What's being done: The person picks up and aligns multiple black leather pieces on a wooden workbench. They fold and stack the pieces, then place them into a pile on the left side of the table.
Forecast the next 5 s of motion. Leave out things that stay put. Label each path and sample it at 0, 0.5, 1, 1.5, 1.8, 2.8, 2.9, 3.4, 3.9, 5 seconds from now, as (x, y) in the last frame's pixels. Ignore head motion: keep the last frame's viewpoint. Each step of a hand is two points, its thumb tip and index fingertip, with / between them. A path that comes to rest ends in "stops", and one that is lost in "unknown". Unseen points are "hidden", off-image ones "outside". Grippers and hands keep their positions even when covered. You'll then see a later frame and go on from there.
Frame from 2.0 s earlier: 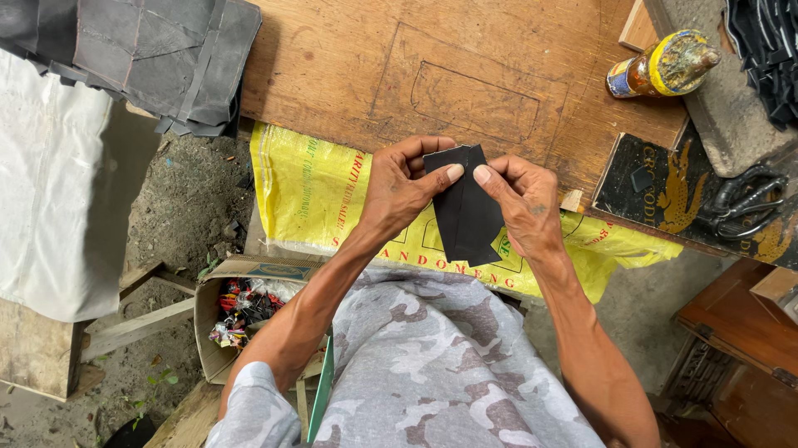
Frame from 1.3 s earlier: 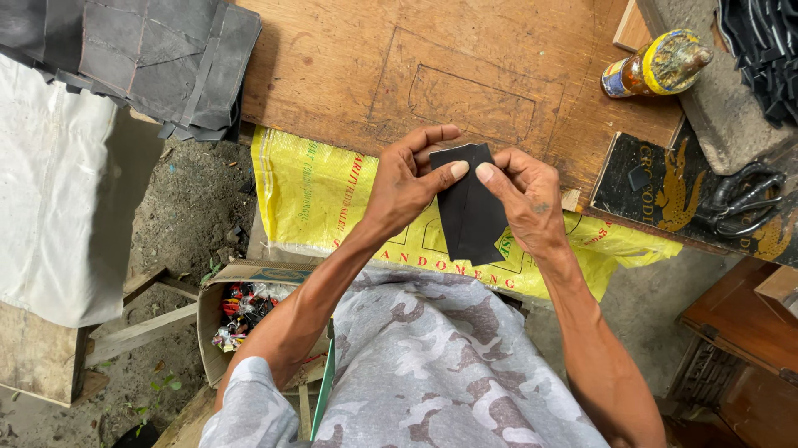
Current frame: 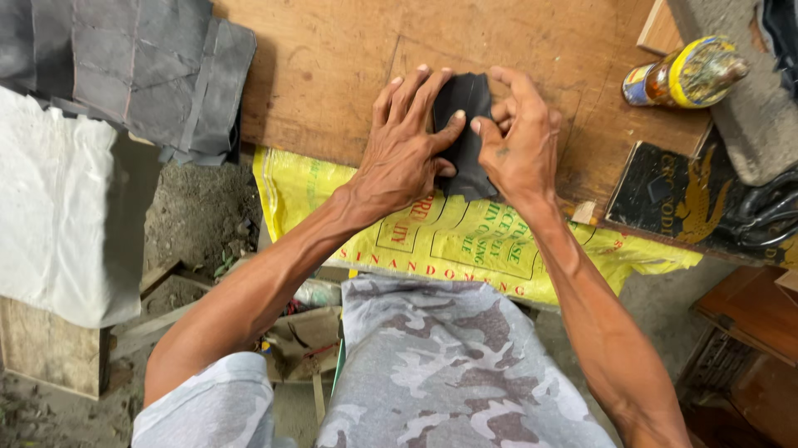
irregular black leather piece: (465, 137) (470, 147) (480, 150) (495, 97) (500, 75) (490, 69) (490, 67) (495, 71) (507, 90) (539, 173)
rectangular black leather piece: hidden hidden outside outside outside outside outside outside (395, 125) (388, 153)
left hand: (447, 180)/(460, 127) (442, 183)/(458, 123) (459, 171)/(468, 102) (528, 164)/(562, 60) (574, 30)/outside outside outside outside (388, 163)/(339, 115) (401, 191)/(394, 153)
right hand: (480, 122)/(498, 74) (480, 141)/(495, 63) (484, 140)/(512, 67) (517, 92)/(556, 41) (519, 68)/(554, 24) (510, 62)/(544, 23) (510, 63)/(544, 23) (518, 67)/(531, 56) (502, 120)/(560, 55) (505, 208)/(522, 187)

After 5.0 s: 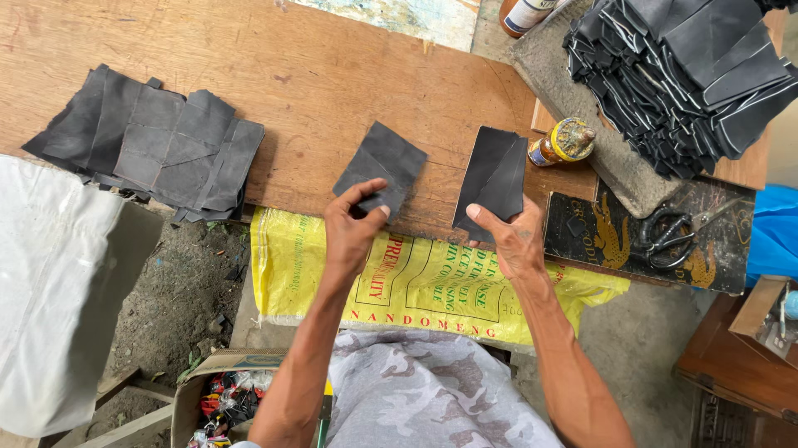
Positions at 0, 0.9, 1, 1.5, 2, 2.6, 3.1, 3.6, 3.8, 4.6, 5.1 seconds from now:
irregular black leather piece: (494, 182) (499, 170) (497, 171) (495, 173) (496, 174) (499, 170) (498, 170) (498, 174) (499, 175) (496, 179) (523, 170)
rectangular black leather piece: (380, 171) (428, 159) (428, 161) (428, 163) (429, 164) (431, 163) (427, 166) (428, 165) (426, 169) (427, 166) (444, 175)
left hand: (388, 205)/(381, 177) (442, 215)/(426, 175) (441, 217)/(424, 178) (443, 217)/(424, 180) (443, 217)/(426, 181) (450, 219)/(427, 179) (450, 219)/(426, 179) (451, 216)/(428, 181) (451, 219)/(427, 183) (443, 213)/(424, 184) (369, 170)/(378, 146)
right hand: (472, 209)/(483, 196) (470, 209)/(485, 177) (468, 209)/(483, 176) (467, 208)/(481, 180) (469, 208)/(481, 183) (468, 213)/(483, 179) (465, 216)/(482, 187) (468, 221)/(485, 183) (462, 218)/(484, 186) (459, 219)/(479, 190) (486, 226)/(501, 165)

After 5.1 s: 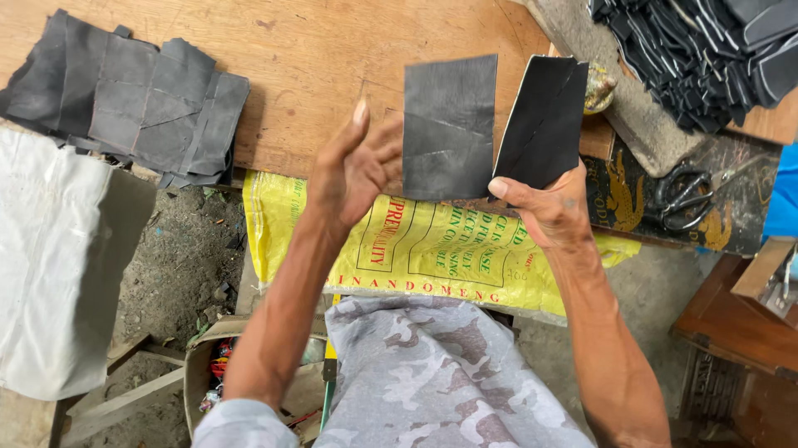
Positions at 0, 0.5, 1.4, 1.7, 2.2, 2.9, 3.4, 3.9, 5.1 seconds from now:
irregular black leather piece: (542, 122) (495, 131) (500, 140) (499, 142) (496, 153) (495, 161) (492, 162) (498, 162) (476, 178)
rectangular black leather piece: (449, 128) (414, 126) (425, 135) (426, 137) (424, 140) (423, 151) (425, 152) (427, 151) (412, 194)
left hand: (361, 124)/(372, 95) (424, 168)/(437, 145) (429, 179)/(431, 155) (429, 181)/(431, 157) (419, 172)/(416, 135) (426, 186)/(427, 147) (430, 185)/(421, 147) (436, 182)/(438, 158) (425, 193)/(440, 171)
right hand: (497, 189)/(516, 115) (517, 172)/(551, 126) (470, 177)/(476, 152) (466, 180)/(475, 155) (461, 190)/(474, 151) (465, 185)/(475, 148) (462, 189)/(472, 150) (466, 177)/(478, 149) (454, 200)/(457, 168)

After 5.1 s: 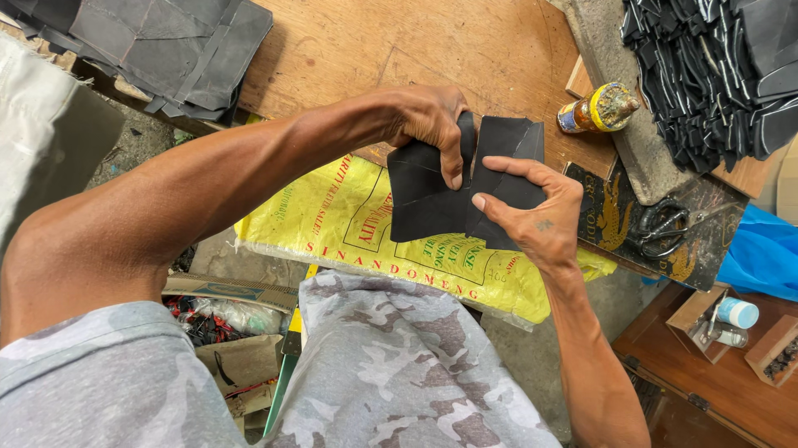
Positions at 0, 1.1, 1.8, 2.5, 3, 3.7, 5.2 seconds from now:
irregular black leather piece: (506, 182) (504, 183) (507, 186) (499, 190) (498, 192) (490, 199) (493, 205)
rectangular black leather piece: (431, 183) (429, 187) (433, 188) (424, 189) (425, 190) (416, 194) (419, 197)

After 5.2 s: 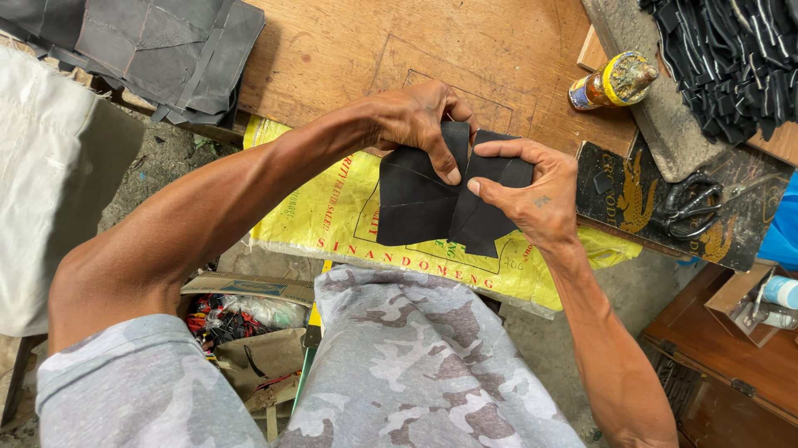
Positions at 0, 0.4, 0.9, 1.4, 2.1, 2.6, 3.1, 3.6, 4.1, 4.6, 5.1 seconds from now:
irregular black leather piece: (494, 192) (492, 191) (490, 194) (490, 195) (487, 200) (491, 199) (484, 205) (490, 203) (490, 204) (491, 202) (486, 161)
rectangular black leather piece: (419, 189) (418, 189) (419, 189) (417, 189) (417, 193) (420, 194) (416, 198) (421, 194) (420, 193) (421, 191) (433, 139)
left hand: (447, 184)/(467, 151) (449, 184)/(466, 154) (450, 175)/(473, 146) (450, 172)/(473, 139) (444, 180)/(472, 142) (449, 168)/(471, 131) (451, 170)/(469, 137) (454, 160)/(472, 123) (456, 155)/(470, 123) (451, 164)/(469, 128) (436, 91)/(427, 46)
right hand: (470, 186)/(480, 155) (469, 182)/(480, 155) (469, 186)/(478, 153) (468, 184)/(478, 153) (478, 182)/(482, 154) (476, 171)/(482, 149) (471, 172)/(479, 151) (483, 162)/(486, 146) (480, 159)/(484, 147) (491, 169)/(488, 148) (512, 113)/(524, 84)

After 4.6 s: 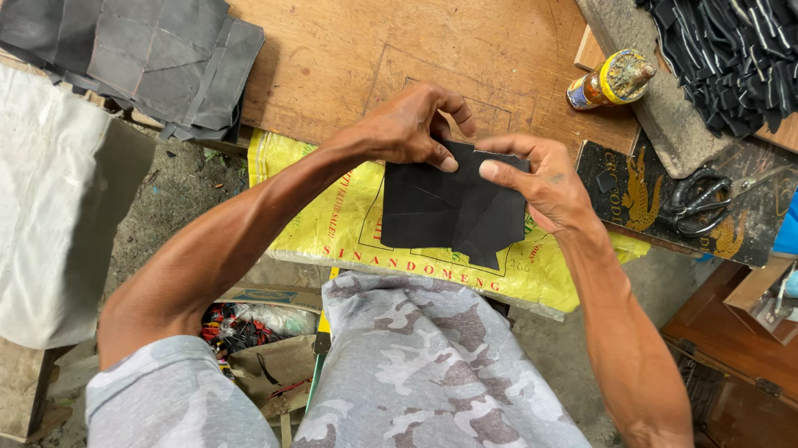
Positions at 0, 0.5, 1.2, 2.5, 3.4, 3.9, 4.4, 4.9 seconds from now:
irregular black leather piece: (491, 205) (485, 165) (487, 131) (476, 122) (491, 137) (486, 174) (493, 200) (485, 214)
rectangular black leather piece: (421, 198) (432, 147) (428, 132) (412, 104) (431, 123) (421, 172) (431, 193) (424, 209)
narrow tapered black leather strip: hidden hidden hidden outside outside (295, 189) (368, 205) (373, 208)
left hand: (448, 170)/(464, 134) (429, 101)/(419, 58) (432, 149)/(429, 85) outside outside (316, 228)/(302, 196) (373, 252)/(365, 208) (379, 254)/(372, 216)
right hand: (486, 173)/(483, 153) (507, 117)/(516, 88) (475, 127)/(470, 99) (450, 112)/(459, 68) (473, 120)/(491, 49) (452, 255)/(434, 248) (426, 245)/(416, 243) (417, 257)/(411, 253)

